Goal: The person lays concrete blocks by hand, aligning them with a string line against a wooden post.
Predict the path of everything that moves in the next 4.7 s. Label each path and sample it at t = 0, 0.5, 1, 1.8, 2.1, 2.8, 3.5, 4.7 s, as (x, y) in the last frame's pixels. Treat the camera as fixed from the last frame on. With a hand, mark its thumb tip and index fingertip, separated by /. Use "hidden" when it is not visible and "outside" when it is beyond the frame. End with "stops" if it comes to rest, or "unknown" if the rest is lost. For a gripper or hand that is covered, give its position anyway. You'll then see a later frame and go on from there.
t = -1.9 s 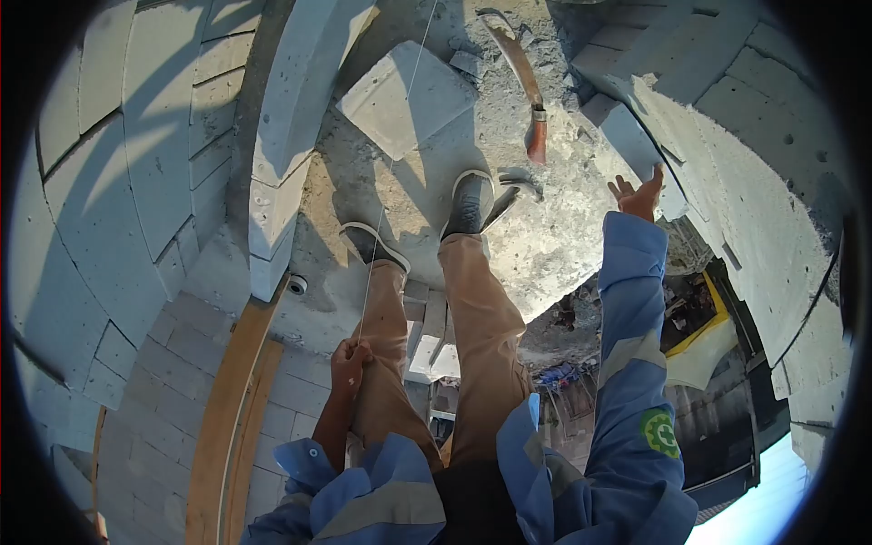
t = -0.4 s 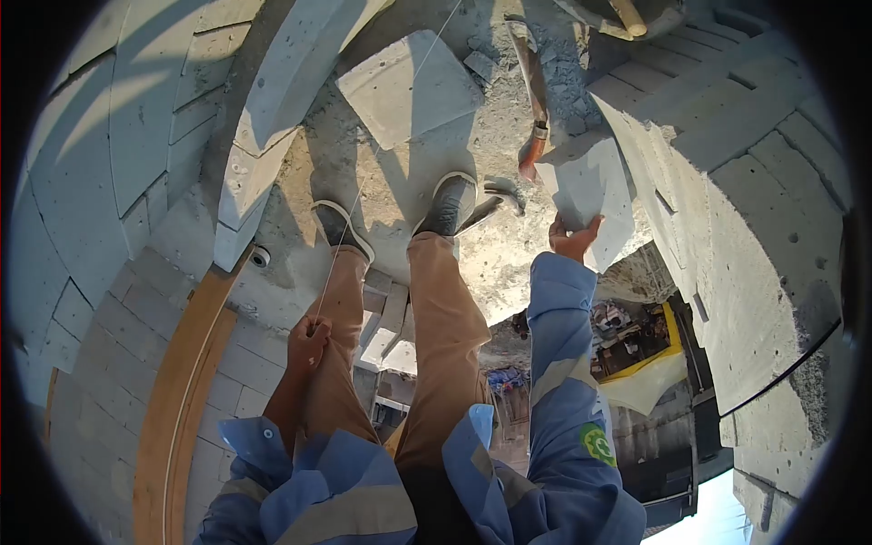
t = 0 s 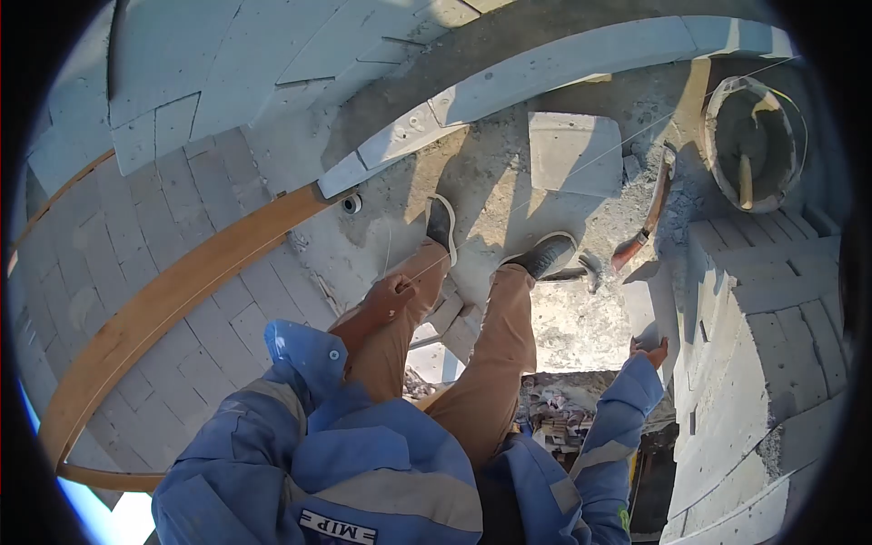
grey concrete block: (651, 308) (562, 346) (313, 202) (318, 179) (319, 180) (307, 183) (305, 198) (305, 198)
white string line: (599, 157) (524, 170) (429, 202) (342, 238) (333, 248) (330, 258) (299, 258) (308, 228)
left hand: (416, 288)/(408, 288) (397, 264)/(397, 263) (374, 282)/(376, 278) (349, 271)/(351, 267) (345, 270)/(348, 267) (316, 262)/(328, 264) (276, 273)/(280, 279) (277, 257)/(279, 258)
right hand: (668, 336)/(659, 336) (537, 385)/(611, 390) (306, 230)/(276, 192) (301, 192)/(284, 183) (301, 193)/(284, 182) (286, 204)/(267, 184) (315, 275)/(319, 258) (352, 240)/(352, 228)

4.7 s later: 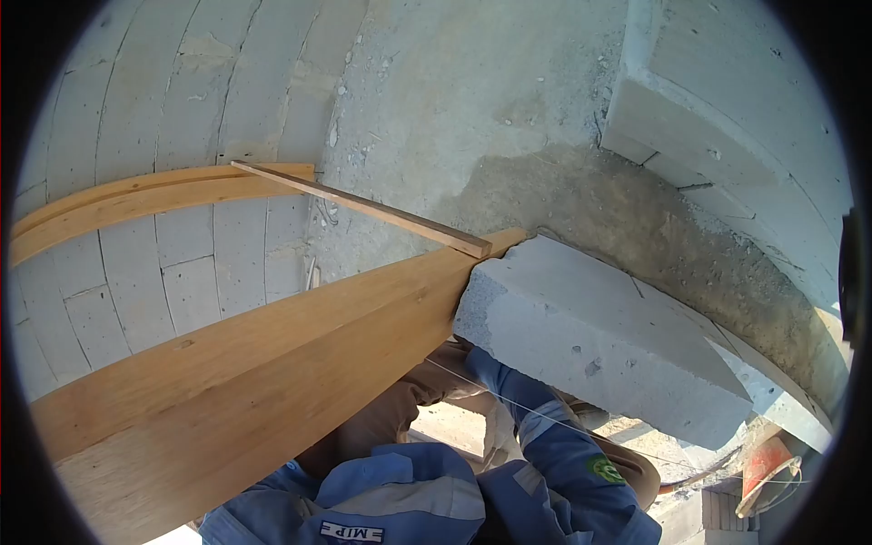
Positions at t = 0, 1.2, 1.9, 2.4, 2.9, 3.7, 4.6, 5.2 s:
spool of white string: hidden hidden (176, 445) (130, 258) (312, 317) hidden hidden hidden
white string line: (525, 407) outside (205, 409) (121, 252) (353, 284) (713, 432) (692, 440) hidden
left hand: (383, 384)/(378, 378) (470, 516)/(456, 504) (103, 267)/(119, 231) (116, 281)/(124, 246) (313, 309)/(313, 306) (365, 260)/(388, 200) (396, 259)/(393, 216) (396, 240)/(403, 223)

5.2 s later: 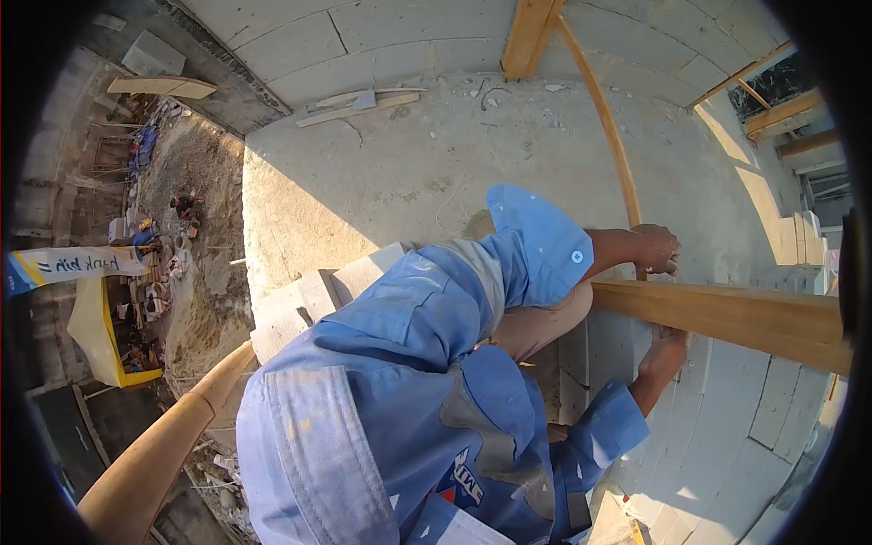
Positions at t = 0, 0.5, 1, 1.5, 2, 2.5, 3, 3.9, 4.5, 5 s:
white string line: hidden hidden (599, 234) (572, 245) (549, 255) (602, 289) (616, 287) (669, 377) (667, 471) (650, 497)
bent piece of dark wire: (490, 93) (490, 93) (490, 93) (490, 93) (490, 93) (490, 93) (591, 144) (615, 257) (713, 196) (714, 236)
left hand: (674, 276)/(665, 266) (664, 284)/(661, 275) (647, 283)/(639, 275) (622, 291)/(613, 280) (536, 186)/(531, 188) (490, 110)/(482, 106) (574, 172)/(576, 165) (637, 256)/(626, 263) (719, 241)/(706, 236) (716, 286)/(716, 289)
right hand: (688, 320)/(685, 310) (670, 324)/(673, 314) (621, 331)/(620, 322) (611, 313)/(605, 304) (596, 264)/(582, 264) (576, 279)/(564, 281) (573, 290)/(565, 286) (583, 311)/(583, 306) (706, 378)/(700, 366) (730, 322)/(730, 310)

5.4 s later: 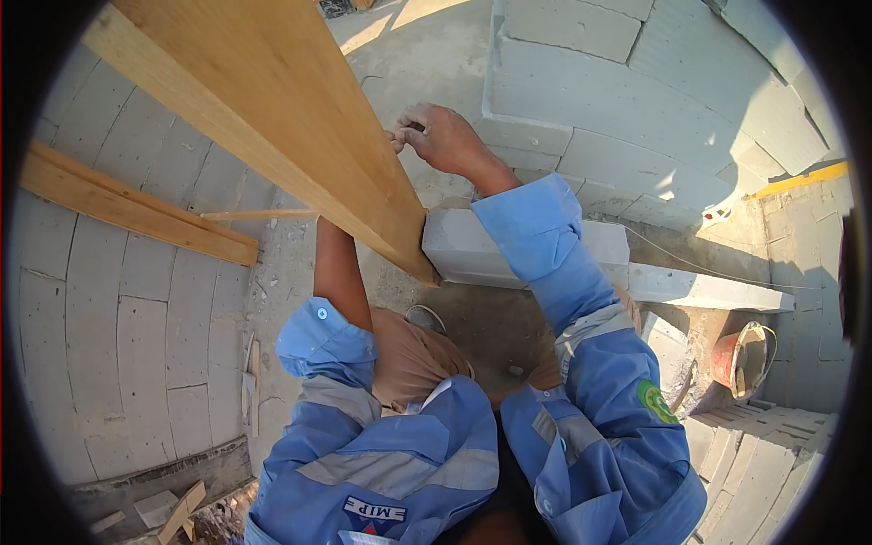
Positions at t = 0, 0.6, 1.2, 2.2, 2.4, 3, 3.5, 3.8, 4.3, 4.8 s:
white string line: (661, 249) (652, 241) (644, 237) (643, 235) (642, 234) (640, 234) (622, 211) (628, 235) (614, 216) (608, 221)
bent piece of dark wire: (388, 132) (401, 128) hidden hidden hidden hidden (401, 128) (401, 130) (410, 145) (404, 140)
left hand: (387, 146)/(391, 140) (406, 136)/(399, 136) (408, 156)/(408, 131) (387, 140)/(386, 128) (386, 140)/(384, 129) (381, 136)/(379, 128) (398, 132)/(391, 124) (401, 142)/(400, 125) (391, 132)/(399, 126) (396, 136)/(395, 128)
right hand: (405, 133)/(406, 136) (411, 122)/(412, 120) (405, 121)/(401, 115) (386, 115)/(391, 112) (383, 113)/(389, 115) (395, 167)/(397, 171) (432, 142)/(437, 145) (445, 125)/(438, 129) (425, 118)/(421, 121) (416, 123)/(413, 118)

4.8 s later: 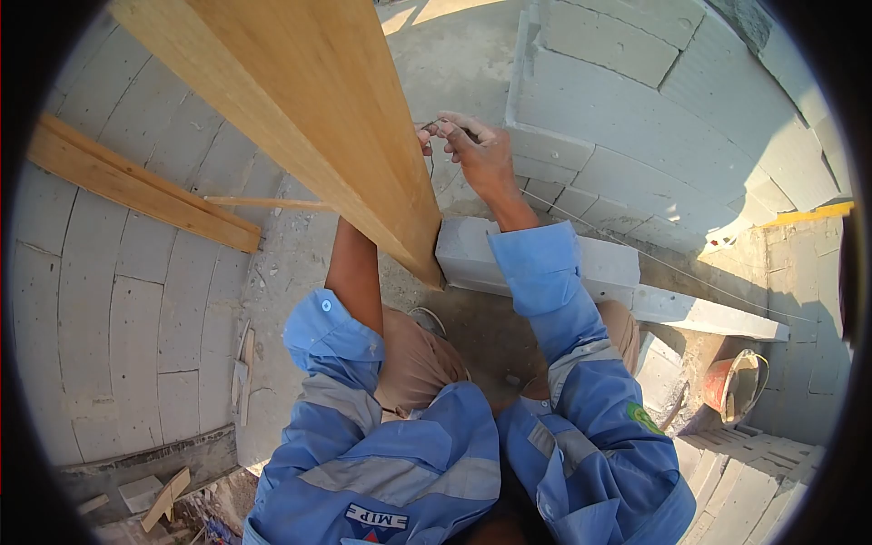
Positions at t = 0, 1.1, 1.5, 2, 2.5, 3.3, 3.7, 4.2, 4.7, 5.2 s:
white string line: (627, 245) (622, 249) (623, 242) (605, 242) (608, 231) (390, 179) (391, 182) (393, 178) (386, 175) (388, 161)
bent piece of dark wire: (429, 142) (432, 133) (432, 135) (430, 136) hidden hidden (358, 250) hidden hidden hidden
left hand: (423, 137)/(420, 128) (424, 142)/(430, 135) (436, 150)/(435, 137) (425, 156)/(430, 143) (394, 146)/(387, 131) (375, 188)/(357, 204) (378, 189)/(380, 199) (381, 187)/(385, 183) (383, 185)/(387, 183) (385, 177)/(384, 177)
right hand: (444, 125)/(440, 120) (442, 135)/(442, 123) (442, 137)/(443, 129) (441, 138)/(441, 134) (431, 128)/(432, 128) (364, 157)/(358, 152) (367, 160)/(361, 157) (378, 149)/(375, 143) (370, 153)/(369, 153) (385, 156)/(398, 158)

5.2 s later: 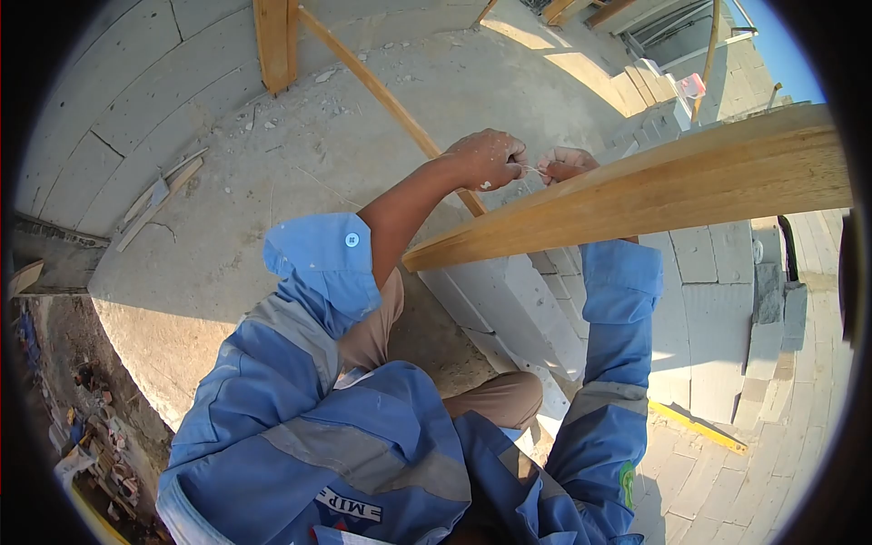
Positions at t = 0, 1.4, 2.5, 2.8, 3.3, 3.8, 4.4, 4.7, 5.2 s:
white string line: (534, 169) hidden (597, 315) (597, 316) (607, 303) (602, 303) (604, 317) (604, 310) (596, 322)
left hand: (519, 175)/(511, 170) (555, 185)/(554, 176) (573, 191)/(568, 189) (571, 189)/(569, 189) (570, 183)/(571, 181) (572, 186)/(575, 185) (572, 186)/(575, 183) (562, 191)/(574, 188) (563, 183)/(567, 183)
right hand: (543, 167)/(545, 176) (586, 176)/(575, 173) (577, 228)/(565, 227) (571, 232)/(556, 234) (549, 265)/(546, 261) (550, 286)/(546, 275) (560, 200)/(555, 195) (561, 209)/(552, 209) (571, 196)/(562, 198)

